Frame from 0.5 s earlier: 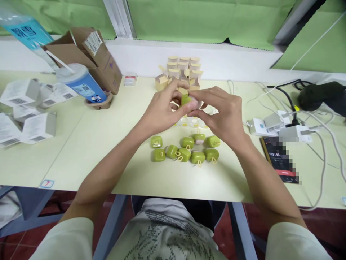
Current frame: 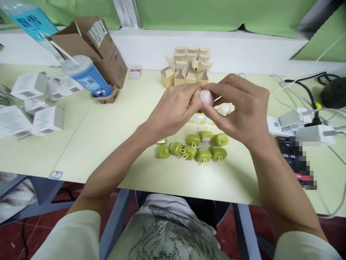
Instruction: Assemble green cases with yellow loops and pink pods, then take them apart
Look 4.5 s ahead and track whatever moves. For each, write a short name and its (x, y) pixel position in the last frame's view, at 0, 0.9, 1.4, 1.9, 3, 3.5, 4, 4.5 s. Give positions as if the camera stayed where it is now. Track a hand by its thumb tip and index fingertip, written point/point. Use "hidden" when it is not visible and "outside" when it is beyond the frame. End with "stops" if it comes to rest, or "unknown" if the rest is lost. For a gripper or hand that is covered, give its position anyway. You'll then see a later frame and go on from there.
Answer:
green case with yellow loop: (194, 139) (194, 139) (194, 139) (194, 139) (204, 107) (202, 97) (198, 100) (196, 123)
pink pod: (205, 97) (242, 112) (240, 111) (241, 112) hidden hidden hidden (243, 111)
pink pod: hidden hidden hidden hidden hidden (209, 101) (206, 101) (239, 94)
left hand: (207, 89)/(206, 98) (168, 126)/(175, 132) (169, 129)/(176, 133) (185, 134)/(188, 135) (203, 106)/(201, 97) (211, 97)/(207, 92) (202, 95)/(200, 105) (192, 129)/(202, 117)
right hand: (201, 101)/(196, 93) (237, 113)/(238, 111) (233, 116)/(229, 110) (235, 114)/(234, 104) (205, 119)/(198, 94) (196, 106)/(196, 84) (202, 104)/(197, 96) (234, 96)/(229, 92)

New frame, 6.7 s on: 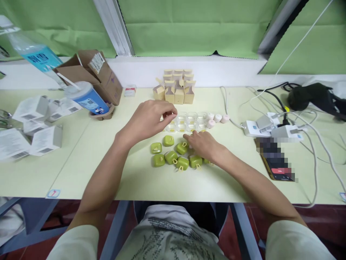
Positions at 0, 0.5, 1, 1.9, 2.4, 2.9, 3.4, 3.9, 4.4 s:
green case with yellow loop: hidden (182, 110) (184, 110) hidden hidden hidden (183, 114) (167, 133) (163, 133)
pink pod: hidden (186, 114) (190, 113) (186, 117) (184, 117) (184, 118) (191, 110) (223, 120) (219, 122)
left hand: (174, 114)/(175, 119) (194, 119)/(191, 105) (190, 111)/(189, 106) (180, 114)/(180, 125) (181, 112)/(183, 119) (179, 116)/(184, 120) (185, 122)/(186, 113) (166, 137)/(163, 135) (163, 136)/(159, 134)
right hand: (192, 148)/(186, 145) (184, 119)/(188, 104) (183, 121)/(182, 106) (182, 120)/(179, 115) (176, 122)/(177, 113) (177, 121)/(175, 118) (187, 111)/(189, 106) (224, 122)/(221, 119) (222, 123)/(218, 120)

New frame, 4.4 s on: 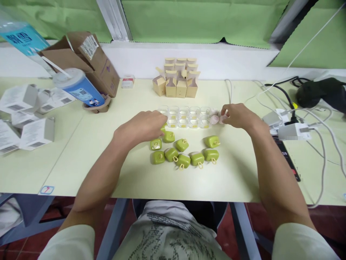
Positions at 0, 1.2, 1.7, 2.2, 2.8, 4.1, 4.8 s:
green case with yellow loop: (211, 142) (209, 133) (204, 109) (200, 114) (197, 115) (196, 138) (196, 138)
pink pod: hidden hidden (194, 109) (193, 111) (192, 108) (239, 117) (232, 121)
left hand: (163, 132)/(159, 130) (165, 114)/(161, 124) (204, 117)/(201, 104) (198, 113)/(196, 111) (202, 109)/(194, 108) (196, 109)/(194, 107) (195, 113)/(196, 111)
right hand: (226, 120)/(221, 116) (210, 143)/(212, 142) (199, 111)/(199, 102) (192, 108)/(189, 99) (195, 103)/(194, 105) (243, 120)/(240, 116) (235, 125)/(233, 120)

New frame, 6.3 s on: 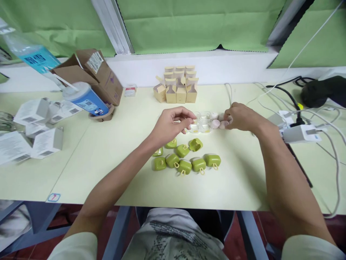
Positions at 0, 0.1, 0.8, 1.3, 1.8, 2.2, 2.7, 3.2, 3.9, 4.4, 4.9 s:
green case with yellow loop: (198, 165) (198, 165) (198, 165) (198, 165) (198, 144) (198, 119) (192, 115) (195, 118) (187, 120) (192, 117) (187, 114)
pink pod: hidden hidden hidden hidden hidden (204, 120) (201, 115) (205, 118) (197, 122) (220, 107) (219, 126)
left hand: (193, 123)/(194, 121) (193, 123)/(194, 121) (194, 125)/(196, 123) (193, 124)/(195, 124) (198, 172)/(202, 162) (203, 123)/(204, 112) (205, 116)/(200, 110) (195, 118)/(197, 124) (193, 121)/(197, 125) (198, 125)/(195, 113) (190, 124)/(189, 115)
right hand: (226, 127)/(225, 123) (227, 126)/(225, 122) (228, 127)/(223, 123) (229, 115)/(223, 113) (217, 110)/(211, 111) (210, 123)/(203, 105) (191, 128)/(191, 108) (198, 125)/(194, 114) (193, 123)/(189, 116) (215, 108)/(217, 103) (222, 131)/(218, 130)

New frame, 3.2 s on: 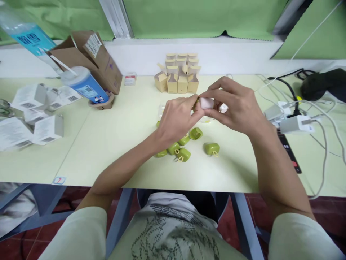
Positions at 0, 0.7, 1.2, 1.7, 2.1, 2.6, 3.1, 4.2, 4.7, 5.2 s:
green case with yellow loop: (197, 103) (189, 105) (194, 102) (189, 100) (189, 103) (170, 109) (147, 129) hidden hidden hidden
green case with yellow loop: (174, 148) (174, 148) (174, 148) (174, 148) (174, 148) (174, 148) (172, 148) (187, 97) (188, 102) (188, 105)
pink pod: (207, 103) (198, 108) (222, 92) (219, 116) (218, 117) (216, 120) stops
pink pod: hidden hidden hidden hidden hidden hidden hidden (193, 98) (194, 105) (191, 112)
left hand: (197, 104)/(198, 111) (195, 107)/(198, 111) (200, 111)/(197, 100) (191, 111)/(191, 101) (195, 113)/(191, 103) (165, 117)/(168, 109) (154, 133)/(149, 122) (201, 107)/(197, 92) (199, 99)/(196, 93) (188, 105)/(194, 111)
right hand: (199, 110)/(196, 100) (194, 109)/(190, 103) (217, 93)/(219, 89) (221, 121)/(218, 119) (218, 120)/(216, 118) (215, 108)/(215, 112) (178, 142)/(166, 146) (189, 104)/(190, 91) (187, 110)/(189, 102) (189, 113)/(187, 110)

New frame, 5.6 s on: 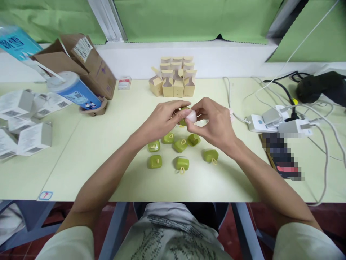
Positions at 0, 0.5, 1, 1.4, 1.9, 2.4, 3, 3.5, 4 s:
green case with yellow loop: (183, 116) (178, 113) (176, 144) (173, 152) (165, 156) stops
green case with yellow loop: (155, 162) (155, 162) (155, 162) (155, 162) (155, 162) (155, 162) (155, 162) (153, 167) (151, 169)
pink pod: (191, 117) (223, 108) (221, 129) (223, 127) stops
left hand: (191, 110)/(193, 110) (184, 107)/(186, 109) (185, 141)/(184, 134) (178, 160)/(182, 150) (151, 146)/(164, 144) (155, 151)/(159, 140) (169, 141)/(172, 138) (156, 173)/(156, 164) (154, 171)/(156, 162)
right hand: (187, 120)/(192, 117) (217, 113)/(224, 106) (222, 131)/(226, 126) (222, 130)/(227, 125) (232, 129)/(234, 129) (234, 135)/(232, 136) (181, 149)/(179, 142) (208, 162)/(204, 153) (217, 157)/(210, 152)

